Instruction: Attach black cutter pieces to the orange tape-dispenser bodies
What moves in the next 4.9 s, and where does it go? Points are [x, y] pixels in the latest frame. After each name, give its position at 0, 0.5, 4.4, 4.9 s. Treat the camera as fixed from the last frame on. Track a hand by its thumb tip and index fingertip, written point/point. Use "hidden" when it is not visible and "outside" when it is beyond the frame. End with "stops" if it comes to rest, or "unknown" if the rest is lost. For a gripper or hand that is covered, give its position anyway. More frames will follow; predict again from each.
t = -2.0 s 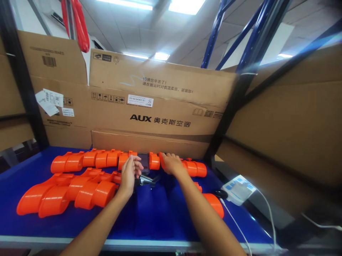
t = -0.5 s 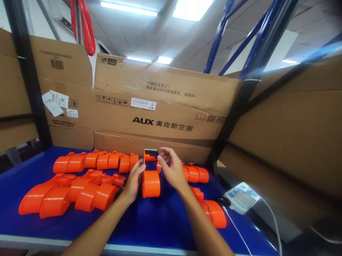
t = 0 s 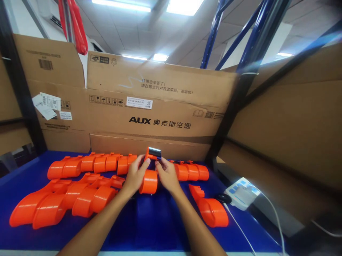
orange tape-dispenser body: [149, 179] [146, 187] [134, 184] [144, 189]
black cutter piece: [154, 152] [147, 156] [134, 150] [148, 159]
left hand: [150, 158]/[150, 155] [145, 159]/[146, 159] [130, 153]/[131, 149] [146, 160]/[145, 156]
right hand: [155, 160]/[151, 157] [153, 164]/[147, 162] [142, 163]/[144, 168] [152, 166]/[152, 154]

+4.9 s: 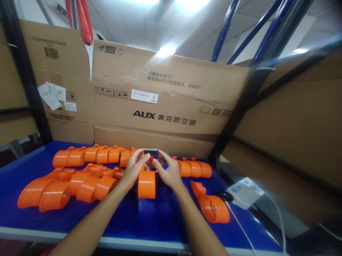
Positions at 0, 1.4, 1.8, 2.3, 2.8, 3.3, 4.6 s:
orange tape-dispenser body: [147, 181] [149, 184] [148, 185] [149, 188] [148, 191] [143, 190] [144, 187]
blue plastic dispenser side piece: hidden hidden hidden [159, 164] [160, 168] [163, 167] [172, 190]
left hand: [150, 154]/[149, 150] [151, 157]/[149, 153] [151, 158]/[150, 155] [150, 156]/[150, 155] [151, 159]/[151, 157] [148, 157]/[148, 156] [146, 156]/[144, 156]
right hand: [155, 160]/[156, 149] [156, 166]/[153, 152] [155, 167]/[152, 153] [155, 164]/[154, 156] [157, 165]/[153, 160] [161, 162]/[156, 160] [170, 173]/[170, 175]

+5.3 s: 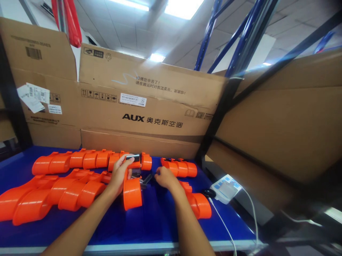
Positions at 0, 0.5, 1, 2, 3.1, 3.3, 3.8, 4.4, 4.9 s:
orange tape-dispenser body: [133, 190] [134, 193] [127, 185] [129, 187] [134, 197] [134, 196] [129, 193] [120, 182] [121, 183]
black cutter piece: [134, 158] [137, 161] [149, 161] [146, 174] hidden hidden hidden hidden hidden
silver metal blade: hidden hidden [130, 152] [133, 154] [142, 163] [142, 162] [147, 160] [137, 174] [138, 176]
left hand: [134, 158]/[133, 159] [138, 160]/[138, 159] [127, 151]/[133, 160] [130, 153]/[134, 160] [142, 165]/[140, 164] [142, 163]/[140, 161] [136, 157]/[135, 159] [121, 150]/[123, 155] [121, 150]/[123, 155]
right hand: [158, 175]/[155, 175] [147, 164]/[144, 156] [154, 163]/[151, 159] [149, 172]/[145, 171] [144, 163]/[144, 162] [146, 162]/[144, 162] [152, 160]/[151, 160] [142, 172]/[140, 172] [142, 173]/[139, 174]

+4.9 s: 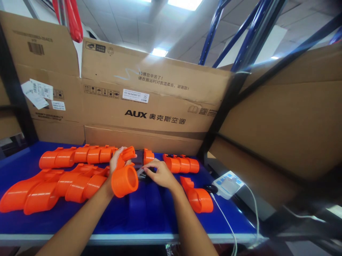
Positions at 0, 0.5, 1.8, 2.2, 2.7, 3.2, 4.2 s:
orange tape-dispenser body: [125, 177] [133, 170] [162, 159] [158, 158] stops
orange tape-dispenser body: [174, 164] [174, 164] [174, 164] [172, 162] [175, 161] [173, 150] [142, 165]
blue plastic dispenser side piece: hidden hidden hidden hidden hidden [171, 140] [145, 151]
black cutter piece: hidden hidden hidden hidden hidden [168, 140] [141, 141]
left hand: [125, 146]/[126, 151] [122, 145]/[123, 147] [122, 148]/[125, 146] [120, 148]/[123, 148] [123, 149]/[124, 148] [124, 149]/[127, 148] [137, 153]/[137, 150]
right hand: [144, 168]/[142, 169] [150, 160]/[146, 158] [158, 157]/[165, 159] [171, 154]/[174, 152] [168, 161]/[170, 154] [173, 151]/[177, 144] [155, 154]/[152, 150]

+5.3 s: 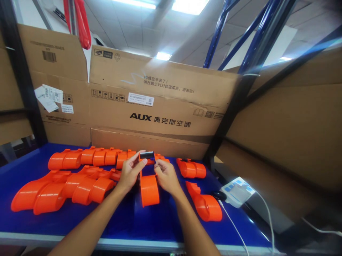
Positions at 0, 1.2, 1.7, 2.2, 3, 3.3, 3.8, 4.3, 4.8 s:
orange tape-dispenser body: [149, 187] [133, 182] [134, 183] [138, 185] [148, 191] [147, 192] [145, 190] [144, 191] [144, 195]
blue plastic dispenser side piece: [151, 168] [143, 155] [144, 156] [144, 161] [143, 170] [145, 170] [146, 169] [148, 169] [150, 168]
black cutter piece: [147, 155] [138, 152] [140, 153] [141, 154] [144, 159] [144, 160] [142, 159] [142, 160] [145, 162]
small gray metal plate: hidden [160, 170] [150, 179] [151, 178] hidden hidden hidden hidden hidden
left hand: [146, 159]/[146, 151] [135, 153]/[137, 158] [138, 155]/[139, 153] [140, 156]/[141, 152] [148, 161]/[147, 157] [148, 162]/[148, 157] [146, 159]/[146, 158] [147, 160]/[146, 159] [148, 163]/[149, 161]
right hand: [155, 165]/[157, 171] [160, 175]/[157, 174] [158, 183]/[156, 184] [156, 179]/[156, 180] [151, 164]/[150, 155] [152, 166]/[149, 157] [153, 169]/[148, 156] [152, 169]/[147, 158] [152, 168]/[149, 161]

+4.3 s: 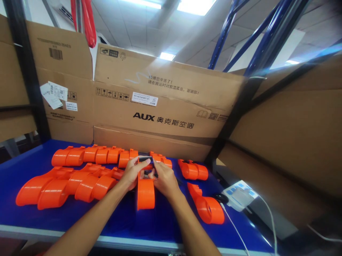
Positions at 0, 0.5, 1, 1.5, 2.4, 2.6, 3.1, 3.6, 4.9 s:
orange tape-dispenser body: [146, 191] [146, 194] [145, 195] [142, 192] [143, 193] [143, 194] [140, 194] hidden [142, 199]
blue plastic dispenser side piece: [154, 169] [156, 168] [158, 168] [176, 178] [178, 202] stops
black cutter piece: [145, 159] [147, 162] [147, 162] [144, 158] [146, 159] [146, 160] [151, 161] [154, 172] hidden
left hand: [150, 160]/[149, 159] [151, 163]/[151, 161] [149, 161]/[149, 161] [147, 159]/[145, 159] [149, 161]/[147, 159] [150, 161]/[148, 159] [144, 155]/[148, 162] unknown
right hand: [154, 169]/[150, 157] [154, 168]/[152, 161] [158, 166]/[154, 163] [171, 156]/[170, 159] [170, 170]/[170, 175] [168, 159]/[166, 162] [155, 165]/[153, 158] [158, 172]/[156, 170] [155, 164]/[154, 165]

